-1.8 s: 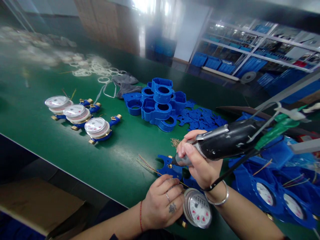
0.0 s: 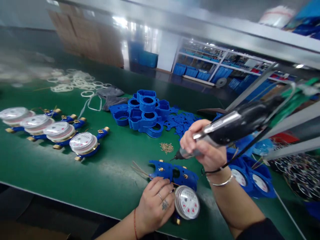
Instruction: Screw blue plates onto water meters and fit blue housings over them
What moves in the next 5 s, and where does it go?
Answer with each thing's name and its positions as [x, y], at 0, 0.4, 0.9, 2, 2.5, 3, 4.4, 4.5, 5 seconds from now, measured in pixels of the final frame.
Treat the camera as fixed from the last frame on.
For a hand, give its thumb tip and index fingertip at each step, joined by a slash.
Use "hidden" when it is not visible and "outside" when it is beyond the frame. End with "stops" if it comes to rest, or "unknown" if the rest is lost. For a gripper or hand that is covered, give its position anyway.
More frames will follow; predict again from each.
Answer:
black and silver electric screwdriver: [225, 129] [241, 168] [225, 183] [207, 178] [211, 187] stops
blue plastic meter housing: [146, 99] [146, 99] [146, 99] [147, 98] hidden hidden [180, 167] [181, 170] [184, 167]
water meter with blue plate: [186, 201] [186, 201] [186, 201] [186, 201] [186, 201] [186, 200] [209, 220] [211, 220] [207, 225]
water meter with blue plate: [160, 190] [157, 188] [158, 187] [157, 197] stops
left hand: [173, 198]/[177, 197] [169, 198]/[173, 200] [172, 199]/[175, 201] [156, 111]/[153, 103] unknown
right hand: [193, 146]/[191, 132] [246, 162]/[240, 156] [225, 183]/[228, 174] [216, 189]/[214, 182] unknown

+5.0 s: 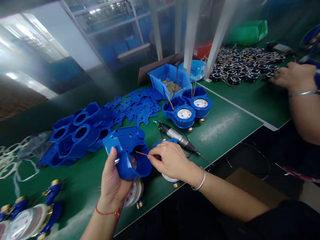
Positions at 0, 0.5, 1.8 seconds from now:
blue plastic meter housing: [128, 152] [131, 151] [161, 153]
left hand: [116, 146]/[127, 147] [118, 145]/[132, 144] [169, 165]/[136, 141]
right hand: [149, 156]/[149, 159] [152, 153]/[152, 158] [163, 158]/[170, 131]

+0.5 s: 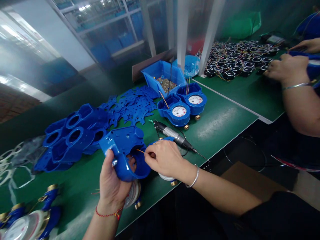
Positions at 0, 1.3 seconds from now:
blue plastic meter housing: [126, 152] [155, 153]
left hand: [112, 147]/[127, 145] [164, 165]/[131, 142]
right hand: [147, 153]/[148, 158] [157, 158]/[164, 130]

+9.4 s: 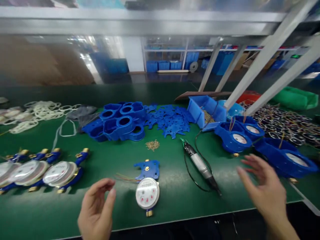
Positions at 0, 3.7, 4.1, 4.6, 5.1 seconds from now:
blue plastic meter housing: [120, 125] [178, 168] [112, 173] [110, 164] [133, 160]
water meter with blue plate: [147, 192] [147, 192] [165, 190] [169, 188] [170, 189]
left hand: [116, 188]/[108, 181] [117, 210]/[112, 185] [114, 170]/[117, 162] [107, 163]/[112, 159] [130, 159]/[124, 159]
right hand: [238, 169]/[249, 156] [212, 172]/[196, 168] [151, 164]/[154, 166] [157, 172]/[158, 174] [160, 168]/[157, 167]

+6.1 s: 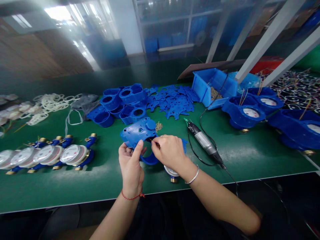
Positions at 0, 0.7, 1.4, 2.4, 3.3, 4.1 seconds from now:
blue plastic meter housing: [141, 138] [148, 142] [172, 150] [174, 154] stops
water meter with blue plate: [173, 167] [175, 163] hidden [171, 159] [171, 159] [175, 160]
left hand: [143, 140]/[131, 141] [154, 148]/[138, 144] [182, 175]/[185, 164] [173, 139]/[174, 145] [166, 136]/[167, 139] [170, 133]/[172, 142]
right hand: [155, 142]/[155, 147] [171, 146]/[168, 142] [189, 155]/[192, 138] [191, 135]/[182, 134] [182, 129]/[180, 134] [181, 131]/[177, 133]

